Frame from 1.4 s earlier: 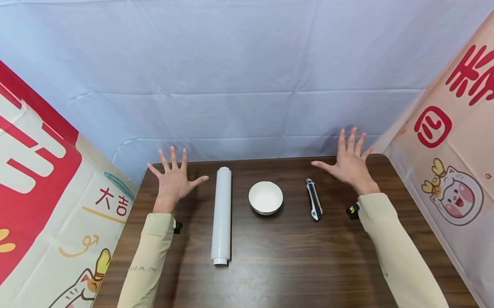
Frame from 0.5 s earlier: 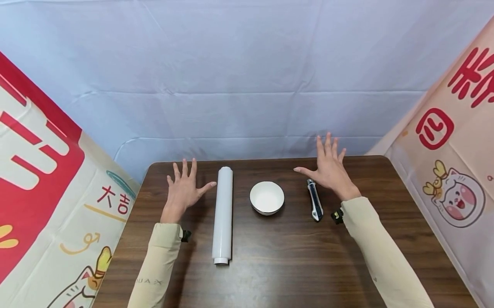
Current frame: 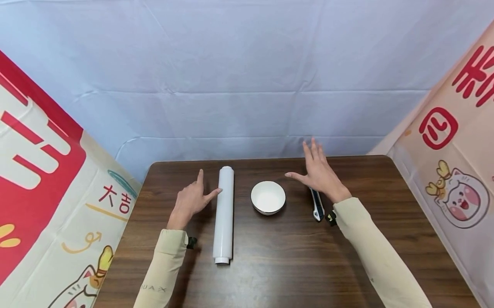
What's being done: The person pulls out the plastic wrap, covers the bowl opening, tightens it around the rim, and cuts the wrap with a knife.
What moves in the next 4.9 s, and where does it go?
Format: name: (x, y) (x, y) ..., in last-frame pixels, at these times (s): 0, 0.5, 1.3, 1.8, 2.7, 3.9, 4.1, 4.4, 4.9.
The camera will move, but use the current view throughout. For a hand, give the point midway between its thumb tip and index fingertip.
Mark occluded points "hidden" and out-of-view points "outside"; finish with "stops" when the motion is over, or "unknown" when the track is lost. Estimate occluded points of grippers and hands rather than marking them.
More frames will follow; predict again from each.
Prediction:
white roll of plastic wrap: (224, 214) (225, 214) (228, 208) (237, 193) (234, 192) (261, 175) stops
left hand: (217, 180) (232, 196) (237, 196) (246, 188) (213, 212) (225, 176) (226, 182) (227, 181) (236, 171)
right hand: (301, 158) (292, 173) (283, 177) (281, 172) (275, 168) (308, 168) (308, 170) (309, 170) (298, 174)

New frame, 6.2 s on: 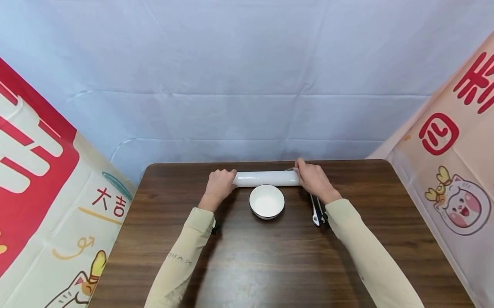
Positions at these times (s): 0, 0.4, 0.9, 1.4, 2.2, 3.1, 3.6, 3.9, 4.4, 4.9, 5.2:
left hand: (241, 180) (245, 180) (253, 178) (264, 179) (259, 175) (246, 174) (238, 173) (236, 170) (236, 168) (239, 170) (241, 171)

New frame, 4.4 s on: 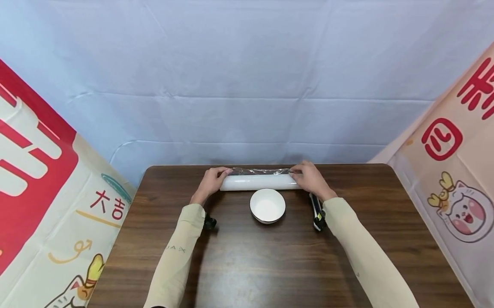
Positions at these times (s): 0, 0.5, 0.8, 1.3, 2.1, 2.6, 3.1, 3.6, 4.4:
left hand: (236, 170) (240, 173) (241, 174) (240, 168) (237, 158) (237, 152) (238, 146) (236, 139) (237, 138)
right hand: (295, 172) (294, 169) (294, 168) (295, 166) (296, 157) (297, 151) (298, 145) (298, 136) (301, 136)

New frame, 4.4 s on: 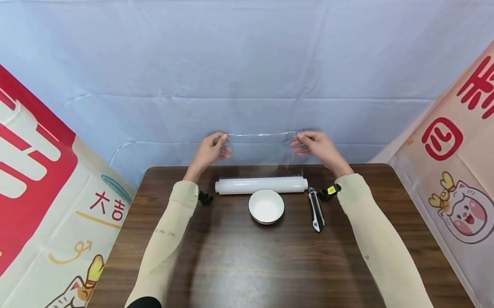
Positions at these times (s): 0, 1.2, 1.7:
white roll of plastic wrap: (262, 185) (262, 174) (262, 177)
left hand: (235, 138) (234, 134) (234, 119)
right hand: (300, 137) (302, 127) (300, 114)

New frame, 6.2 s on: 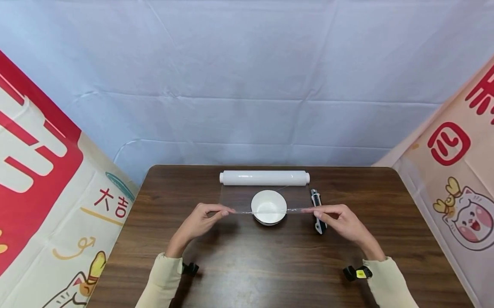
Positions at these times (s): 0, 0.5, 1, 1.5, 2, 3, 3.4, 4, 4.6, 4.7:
left hand: (237, 213) (238, 219) (241, 224) (243, 223) (242, 234) (245, 211) (248, 206) (252, 205) (259, 209) (260, 209)
right hand: (315, 212) (315, 218) (312, 225) (310, 224) (302, 236) (301, 210) (298, 206) (293, 206) stops

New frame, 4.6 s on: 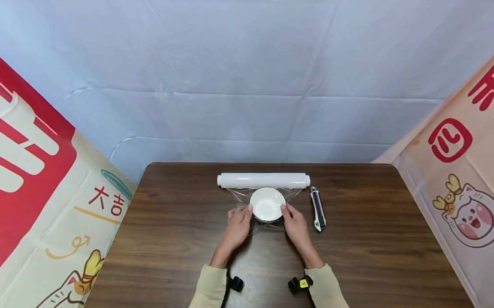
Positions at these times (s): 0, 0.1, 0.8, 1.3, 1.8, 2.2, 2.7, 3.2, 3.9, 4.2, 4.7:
left hand: (258, 207) (258, 207) (256, 205) (246, 207) (256, 202) (257, 205) (255, 208) (256, 210) (258, 206) stops

